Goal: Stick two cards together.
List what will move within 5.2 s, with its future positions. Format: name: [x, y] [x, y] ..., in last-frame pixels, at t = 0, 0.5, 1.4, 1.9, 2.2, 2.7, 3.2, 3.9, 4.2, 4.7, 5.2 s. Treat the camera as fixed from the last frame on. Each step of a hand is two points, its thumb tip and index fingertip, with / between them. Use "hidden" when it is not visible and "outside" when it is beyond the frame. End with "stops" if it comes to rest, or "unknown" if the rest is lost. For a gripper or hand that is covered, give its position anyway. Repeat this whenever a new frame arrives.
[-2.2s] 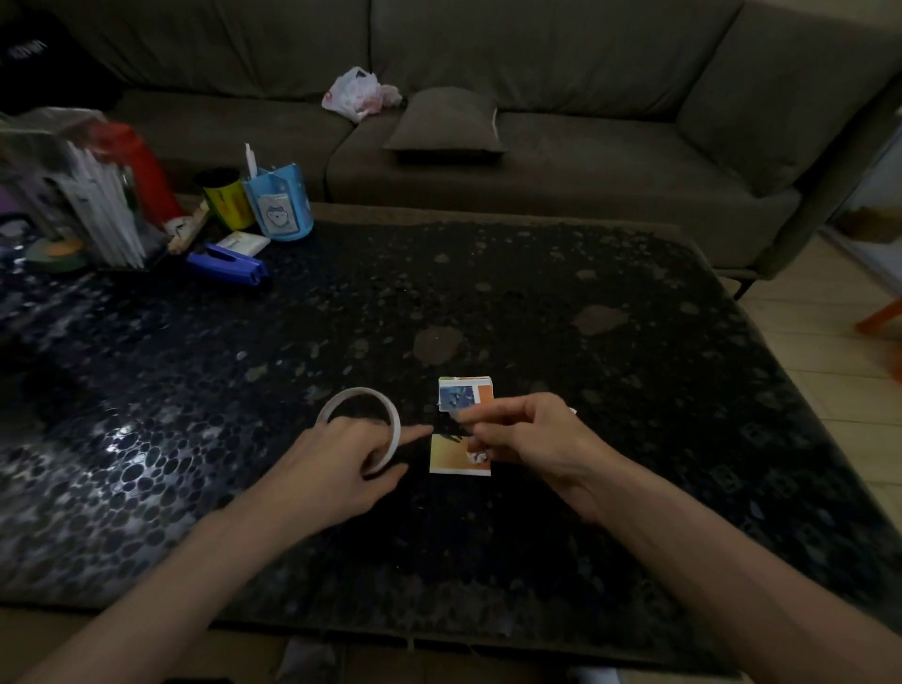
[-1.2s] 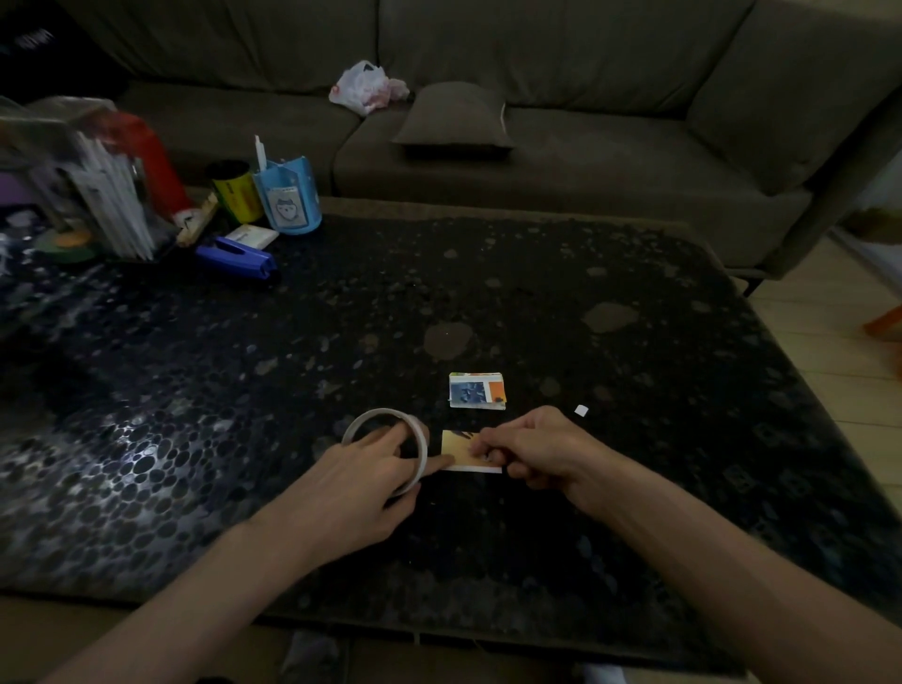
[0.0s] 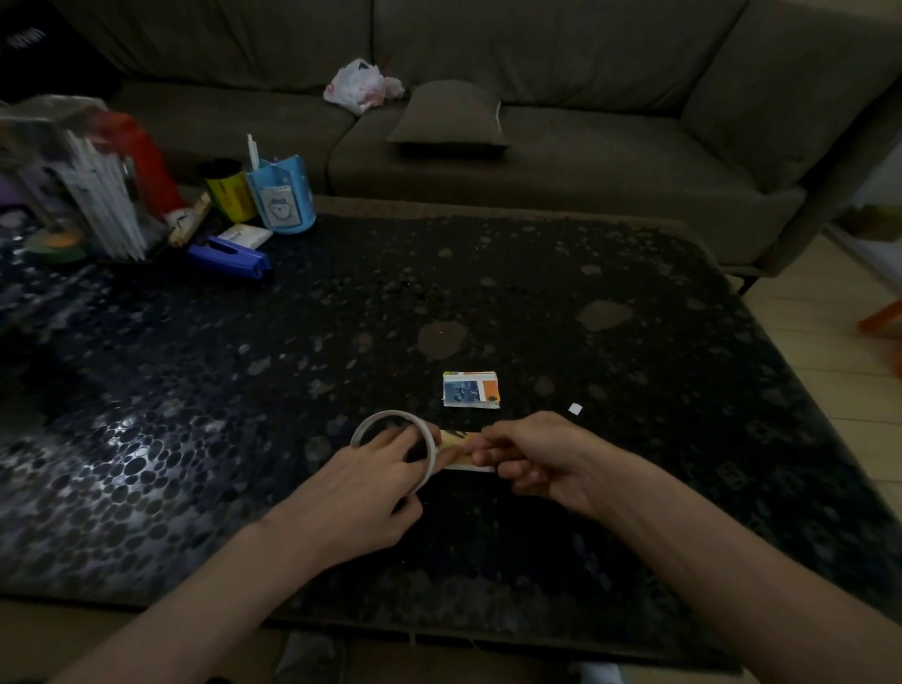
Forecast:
white tape roll: [393, 450] [395, 447] [396, 448] [391, 447] [392, 448] [392, 451] [386, 451] [393, 446] [377, 425] [362, 439] [365, 445]
card with blue and bright orange sides: [471, 391] [471, 391] [471, 391] [471, 391] [471, 391] [471, 391] [471, 391] [466, 389] [469, 367] [470, 435] [465, 446]
left hand: [428, 488]/[451, 452] [440, 485]/[461, 439] [435, 488]/[452, 447] [440, 488]/[457, 445] [451, 496]/[467, 432] [448, 497]/[465, 435] [438, 488]/[460, 441] [440, 475]/[461, 433] [426, 447]/[441, 396] [412, 468]/[438, 423] [410, 474]/[436, 439]
right hand: [480, 440]/[466, 455] [466, 454]/[463, 456] [472, 435]/[478, 429] [464, 440]/[477, 436] [470, 441]/[478, 430] [461, 439]/[481, 428] [470, 441]/[484, 423] [477, 416]/[472, 389] [484, 381]/[475, 363] [473, 414]/[468, 407] [468, 424]/[464, 412]

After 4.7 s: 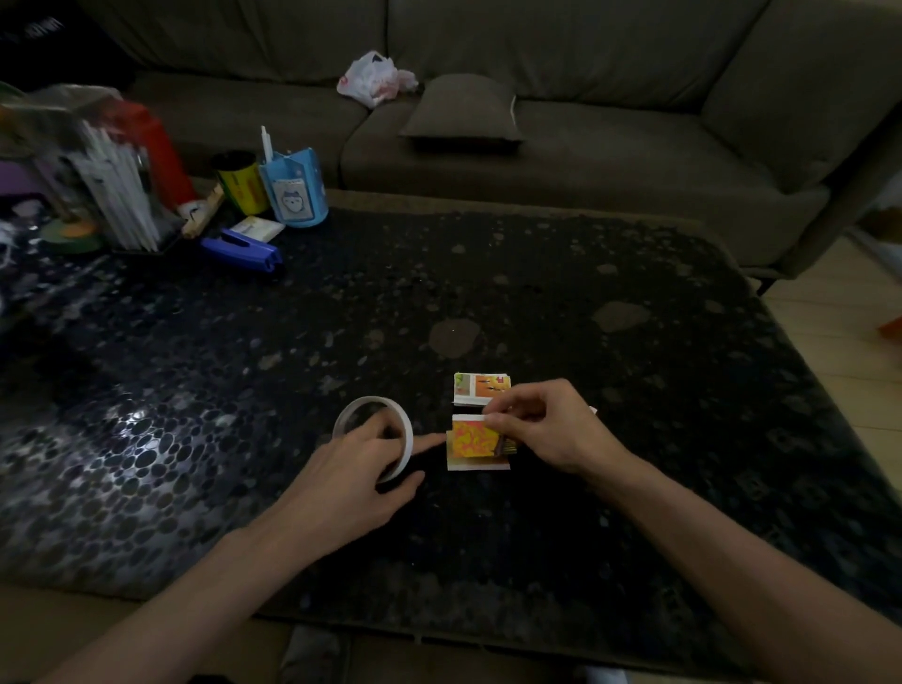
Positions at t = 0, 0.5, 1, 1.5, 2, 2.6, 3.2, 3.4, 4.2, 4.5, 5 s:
white tape roll: [374, 437] [376, 444] [377, 443] [383, 448] [383, 447] [384, 446] [388, 420] [408, 416] [413, 387] stops
card with blue and bright orange sides: [482, 436] [477, 447] [476, 449] [476, 450] [476, 449] [476, 450] [469, 460] [455, 435] [469, 396] stops
left hand: [423, 469]/[451, 423] [421, 475]/[448, 439] [422, 479]/[449, 448] [424, 477]/[428, 465] [424, 477]/[434, 458] [429, 472]/[439, 454] [452, 456]/[459, 413] [458, 433]/[462, 429] [464, 384]/[464, 389] stops
right hand: [485, 415]/[481, 408] [480, 424]/[476, 413] [478, 427]/[474, 419] [477, 428]/[475, 419] [465, 433]/[475, 420] [490, 440]/[491, 409] [472, 460]/[469, 422] [461, 440]/[457, 414] [479, 388]/[474, 387] [484, 389]/[480, 391] [483, 397]/[478, 395]

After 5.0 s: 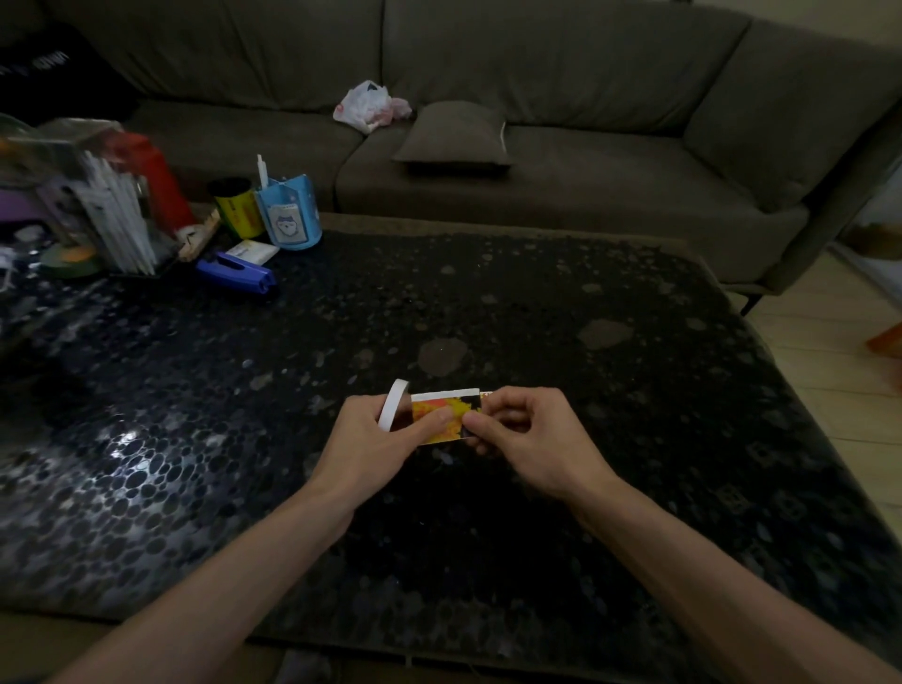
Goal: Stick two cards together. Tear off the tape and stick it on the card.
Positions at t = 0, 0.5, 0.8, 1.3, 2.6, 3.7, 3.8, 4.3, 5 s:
white tape roll: [393, 405] [372, 408] [342, 405] [310, 398] [396, 385] [441, 370] [444, 363] [436, 355] [429, 361]
card with blue and bright orange sides: [447, 415] [452, 405] [415, 406] [382, 414] hidden hidden hidden [398, 408] hidden
left hand: [443, 407]/[445, 409] [418, 414]/[427, 402] [389, 406]/[391, 408] [356, 408]/[348, 410] [431, 414]/[456, 411] [437, 411]/[457, 421] [439, 410]/[455, 419] [451, 397]/[473, 406] [455, 394]/[466, 409]
right hand: [466, 415]/[462, 413] [478, 406]/[476, 400] [447, 399]/[445, 393] [466, 412]/[470, 380] [430, 399]/[424, 367] [448, 404]/[462, 330] [450, 402]/[470, 322] [463, 389]/[470, 345] [467, 384]/[463, 347]

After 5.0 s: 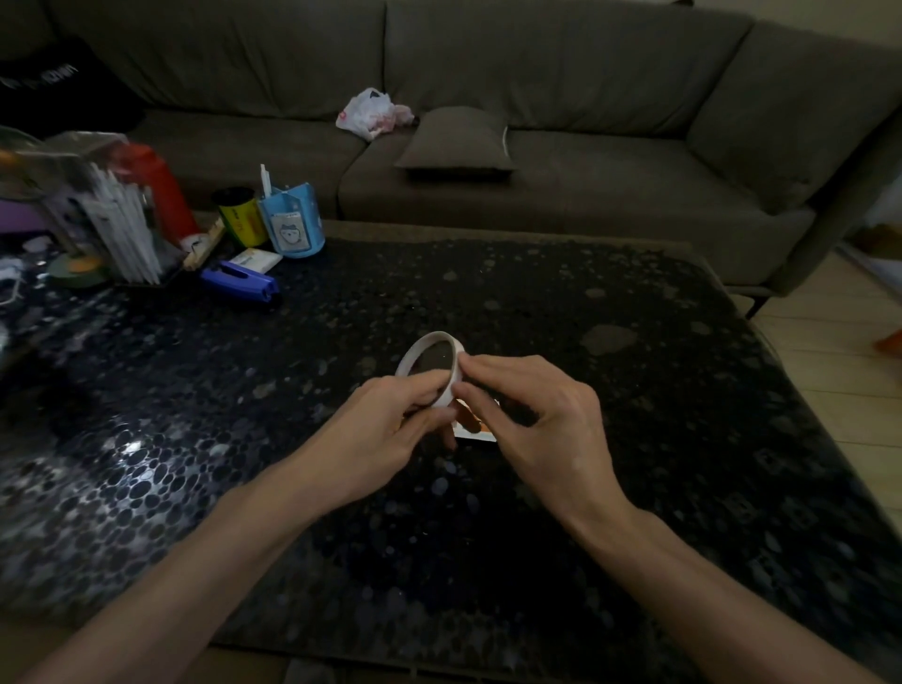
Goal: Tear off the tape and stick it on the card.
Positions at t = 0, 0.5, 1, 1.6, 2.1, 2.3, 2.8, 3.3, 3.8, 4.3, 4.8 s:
white tape roll: [430, 371] [429, 369] [433, 367] [436, 364] [437, 362] [436, 364] [436, 366] [437, 374] [452, 389] [455, 423] [388, 356]
small piece of double-sided tape: hidden hidden hidden hidden hidden hidden hidden hidden [460, 358] [465, 338] [474, 352]
left hand: [457, 404]/[468, 418] [450, 401]/[458, 422] [454, 384]/[460, 415] [456, 382]/[462, 411] [455, 383]/[459, 413] [459, 386]/[470, 409] [448, 367]/[457, 406] [453, 380]/[467, 407] [445, 353]/[462, 398] [469, 370]/[494, 424] [442, 360]/[452, 346]
right hand: [468, 394]/[464, 356] [464, 397]/[467, 357] [464, 391]/[469, 353] [467, 385]/[472, 354] [467, 386]/[473, 346] [479, 378]/[475, 361] [467, 385]/[470, 346] [469, 384]/[462, 371] [477, 359]/[471, 358] [476, 380]/[467, 334] [486, 387]/[473, 350]

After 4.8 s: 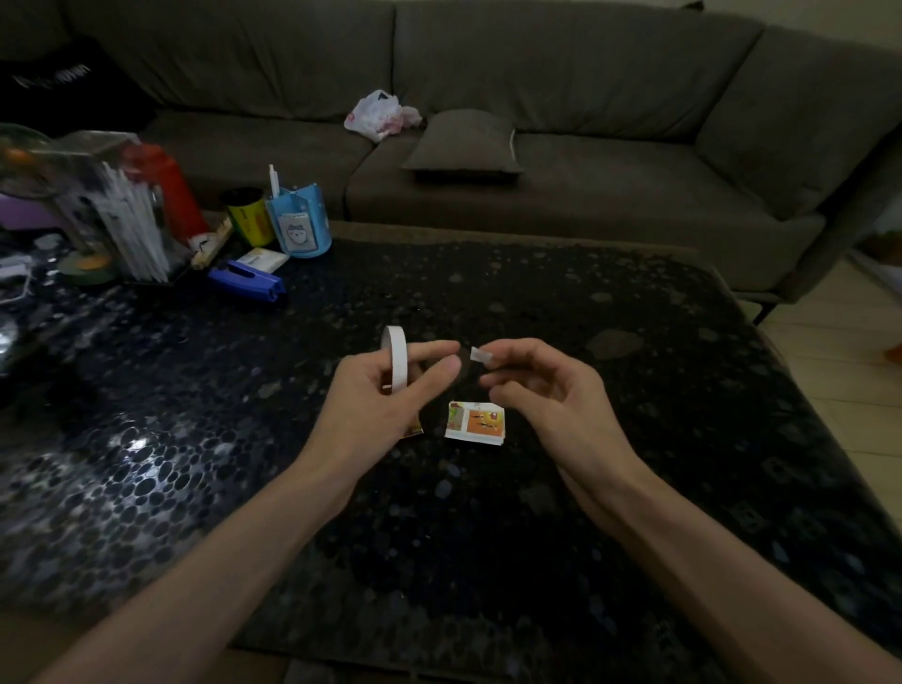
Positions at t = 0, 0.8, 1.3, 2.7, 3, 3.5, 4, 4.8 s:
white tape roll: [395, 358] [372, 347] [391, 364] [426, 376] [427, 376] [425, 375] [426, 374] [433, 376]
small piece of double-sided tape: [481, 355] [448, 358] [456, 363] [484, 375] [486, 375] [486, 374] [489, 373] [495, 370]
left hand: [448, 364]/[458, 349] [439, 356]/[441, 353] [438, 359]/[448, 363] [463, 393]/[490, 378] [464, 392]/[489, 377] [464, 389]/[488, 375] [467, 388]/[489, 375] [472, 392]/[496, 369]
right hand: [492, 391]/[480, 354] [455, 411]/[448, 349] [476, 382]/[477, 352] [494, 387]/[489, 372] [494, 387]/[489, 374] [495, 387]/[489, 375] [496, 386]/[491, 375] [497, 383]/[497, 374]

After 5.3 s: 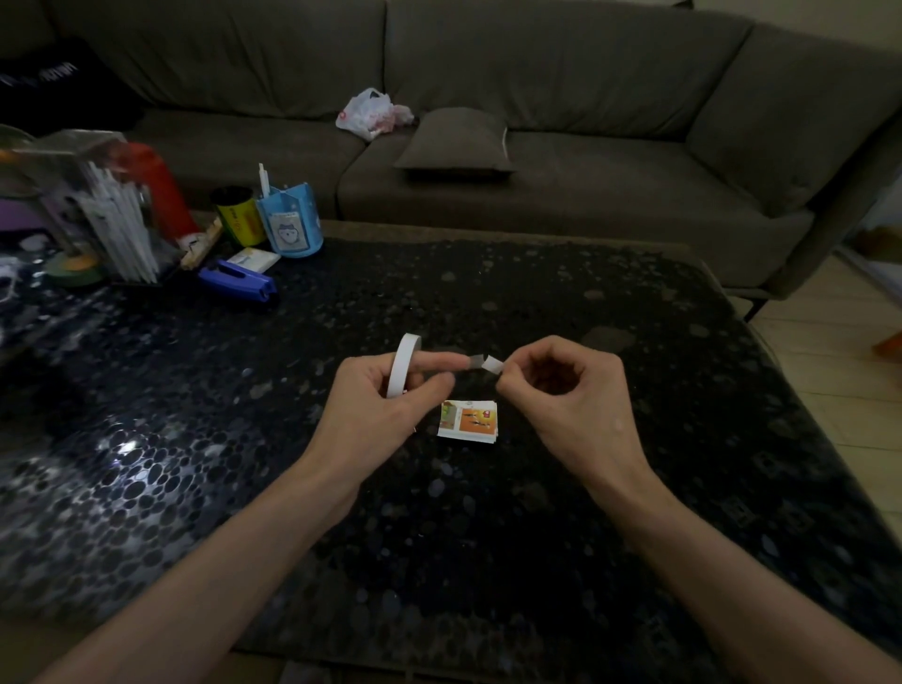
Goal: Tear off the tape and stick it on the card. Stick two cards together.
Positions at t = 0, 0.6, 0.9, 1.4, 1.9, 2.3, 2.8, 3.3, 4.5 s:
white tape roll: [403, 365] [411, 366] [430, 369] [433, 371] [385, 376] [370, 370] [372, 372] [391, 382] [418, 431]
orange and green card with white border: [468, 420] [468, 420] [468, 420] [468, 420] [468, 420] [464, 418] [469, 413] [463, 479] [478, 495]
small piece of double-sided tape: [476, 361] [480, 361] [493, 363] [493, 367] [445, 370] [434, 362] [436, 364] [454, 379] [479, 423]
white tape backing scrap: [493, 365] [504, 373] [533, 393] [569, 428] [569, 428] [569, 428] [569, 428] [569, 428] hidden
left hand: [450, 374]/[469, 360] [455, 375]/[475, 357] [470, 378]/[493, 366] [468, 382]/[493, 372] [425, 386]/[447, 382] [411, 378]/[433, 365] [413, 381]/[435, 368] [430, 392]/[450, 383] [471, 437]/[474, 426]
right hand: [500, 373]/[502, 368] [517, 381]/[517, 375] [542, 396]/[541, 385] [587, 425]/[576, 412] [486, 427]/[482, 398] [463, 437]/[462, 421] [475, 419]/[472, 408] [470, 495]/[469, 481] [479, 440]/[454, 418]

